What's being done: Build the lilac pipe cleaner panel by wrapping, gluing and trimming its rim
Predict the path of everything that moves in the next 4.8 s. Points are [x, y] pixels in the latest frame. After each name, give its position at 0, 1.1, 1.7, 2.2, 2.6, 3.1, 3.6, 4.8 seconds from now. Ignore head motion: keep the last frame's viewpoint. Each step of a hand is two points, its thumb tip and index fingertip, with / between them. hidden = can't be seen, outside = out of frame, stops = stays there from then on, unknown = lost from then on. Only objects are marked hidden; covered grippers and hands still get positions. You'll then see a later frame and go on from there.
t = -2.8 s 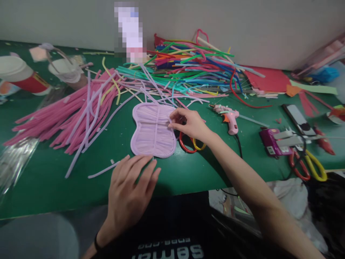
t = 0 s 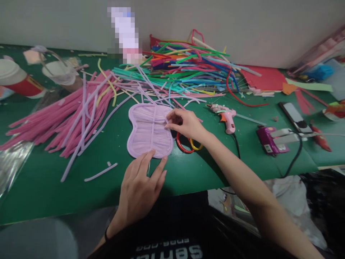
lilac pipe cleaner panel: [151, 131] [146, 131] [135, 125] [134, 124] [133, 123] [133, 121] [133, 120] [137, 118]
left hand: [161, 171]/[167, 158] [164, 166]/[166, 153] [150, 161]/[150, 147] [153, 158]/[150, 141] [153, 157]/[147, 140] [153, 154]/[144, 138] [157, 154]/[147, 134] [125, 144]/[126, 138]
right hand: [165, 128]/[168, 122] [162, 129]/[164, 123] [151, 129]/[153, 123] [150, 129]/[153, 123] [149, 128]/[153, 122] [146, 127]/[151, 121] [146, 126]/[150, 121] [141, 138]/[142, 138]

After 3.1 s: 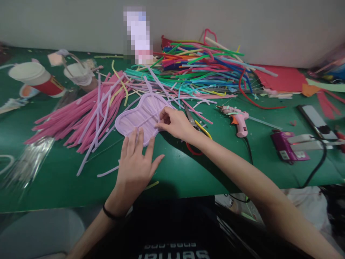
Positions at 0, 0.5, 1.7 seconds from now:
left hand: [162, 154]/[153, 137] [165, 154]/[156, 134] [136, 143]/[136, 137]
right hand: [156, 127]/[161, 122] [156, 126]/[159, 121] [150, 137]/[151, 137]

